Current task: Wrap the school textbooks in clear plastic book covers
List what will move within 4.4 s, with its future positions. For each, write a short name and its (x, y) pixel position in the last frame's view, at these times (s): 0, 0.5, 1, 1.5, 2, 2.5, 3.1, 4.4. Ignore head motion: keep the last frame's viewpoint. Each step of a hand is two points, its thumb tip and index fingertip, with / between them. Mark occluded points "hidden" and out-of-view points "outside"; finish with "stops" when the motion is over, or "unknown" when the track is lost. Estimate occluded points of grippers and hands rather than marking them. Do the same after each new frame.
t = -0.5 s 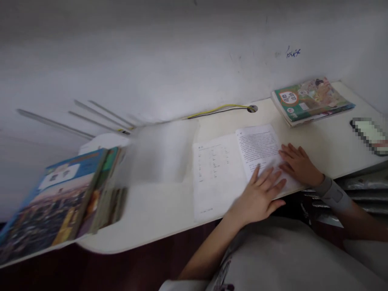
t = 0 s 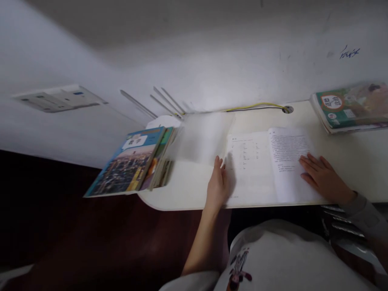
blue physics textbook: (274, 166) (276, 167) (275, 165) (278, 163) (282, 162) (284, 164) stops
clear plastic book cover: (272, 167) (274, 169) (272, 166) (276, 163) (279, 162) (281, 164) (280, 164) (279, 167)
left hand: (224, 171)/(217, 156) (222, 175)/(225, 165) (230, 170)/(228, 157) (233, 172)/(226, 157) (238, 173)/(232, 158) (237, 172)/(233, 159) (237, 173)/(232, 160) (229, 161)/(229, 165)
right hand: (303, 175)/(297, 161) (309, 176)/(305, 163) (289, 187)/(291, 166) (294, 193)/(296, 166) (297, 186)/(299, 162) (303, 183)/(306, 160) (292, 154)/(295, 138) (278, 190)/(275, 171)

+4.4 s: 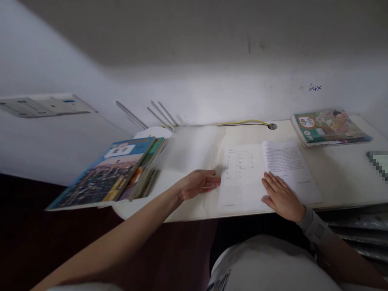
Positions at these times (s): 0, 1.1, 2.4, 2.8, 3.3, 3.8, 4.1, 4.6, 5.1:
blue physics textbook: (267, 176) (283, 177) (273, 174) (277, 173) (277, 175) (274, 175) stops
clear plastic book cover: (264, 177) (271, 178) (255, 176) (252, 176) stops
left hand: (217, 171)/(217, 176) (284, 159)/(284, 141) (244, 185)/(241, 169) (262, 196)/(256, 176) (243, 188)/(230, 168) (246, 191)/(234, 170) (244, 190)/(237, 171) (237, 191)/(234, 173) (236, 197)/(237, 180)

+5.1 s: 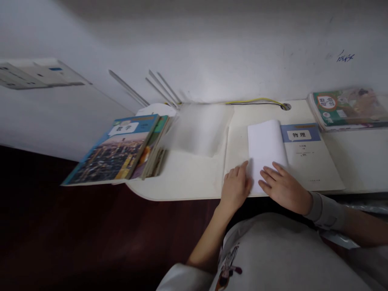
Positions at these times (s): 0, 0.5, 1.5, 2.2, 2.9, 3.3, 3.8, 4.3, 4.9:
clear plastic book cover: (264, 159) (264, 159) (268, 159) (268, 159) (273, 160) (273, 161) (277, 159) (292, 152) (292, 153)
left hand: (247, 178)/(248, 161) (249, 184)/(250, 166) (276, 183)/(282, 169) (268, 183)/(274, 168) (261, 184)/(268, 169) (252, 182)/(245, 166) (225, 167)/(223, 173) (275, 163)/(276, 146) (261, 133)/(258, 142)
right hand: (265, 186)/(261, 181) (260, 189)/(256, 184) (268, 138)/(269, 123) (268, 138)/(269, 124) (263, 143)/(266, 127) (259, 165)/(261, 146) (275, 192)/(274, 167) (308, 172)/(307, 162) (331, 143)/(328, 137)

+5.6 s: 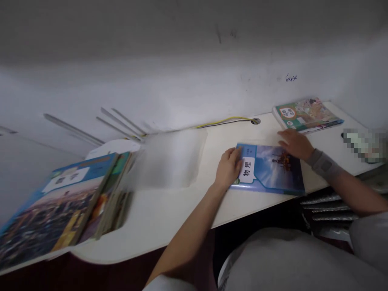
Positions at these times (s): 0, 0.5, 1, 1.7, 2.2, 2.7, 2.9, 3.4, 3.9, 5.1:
blue physics textbook: (269, 168) (265, 167) (258, 167) (252, 165) (251, 167) (253, 167) (250, 168) (249, 171) (250, 172) (248, 168)
clear plastic book cover: (269, 165) (265, 165) (258, 165) (252, 163) (251, 165) (252, 166) (249, 166) (249, 169) (250, 170) (248, 167)
left hand: (241, 161)/(241, 150) (239, 143)/(236, 145) (224, 146)/(224, 147) (254, 157)/(241, 149) (250, 159)/(240, 149) (235, 162)/(225, 153) (249, 160)/(244, 149) (223, 166)/(214, 158) (213, 160)/(212, 158) (215, 151)/(213, 159)
right hand: (280, 144)/(277, 139) (296, 146)/(298, 150) (278, 138)/(276, 138) (267, 135)/(265, 135) (251, 145)/(250, 142) (260, 152)/(263, 141) (248, 156)/(246, 147) (252, 159)/(251, 147) (254, 158)/(252, 148) (265, 135)/(271, 141)

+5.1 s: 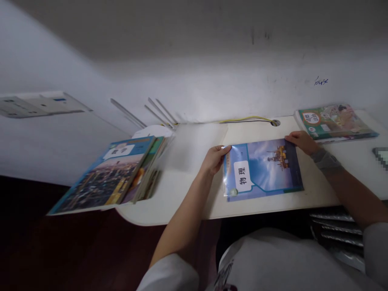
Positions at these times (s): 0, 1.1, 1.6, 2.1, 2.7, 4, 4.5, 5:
blue physics textbook: (262, 169) (263, 171) (263, 172) (263, 173) (266, 165) hidden (331, 120) (331, 120)
clear plastic book cover: (262, 167) (263, 170) (263, 171) (263, 171) (266, 163) hidden (331, 119) (331, 119)
left hand: (234, 147)/(230, 155) (255, 153)/(255, 150) (240, 153)/(238, 152) (237, 151)/(234, 150) (238, 173)/(232, 166) unknown
right hand: (283, 139)/(288, 145) (261, 158)/(260, 149) (273, 156)/(272, 145) (272, 157)/(272, 145) (289, 153)/(288, 143) (325, 174)/(319, 171) (320, 179)/(317, 175) (285, 176)/(282, 172)

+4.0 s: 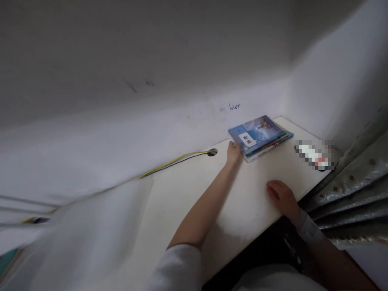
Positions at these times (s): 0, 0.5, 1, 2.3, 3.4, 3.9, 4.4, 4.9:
clear plastic book cover: (88, 234) (88, 234) (105, 233) (196, 226) (205, 214) stops
blue math textbook with cityscape cover: outside outside outside outside outside outside outside (80, 253)
right hand: (269, 189)/(265, 187) (268, 195)/(266, 191) (231, 214)/(230, 209) (233, 247)/(229, 228) (223, 253)/(216, 234) (224, 251)/(218, 233) (220, 252)/(215, 236) (217, 250)/(212, 237)

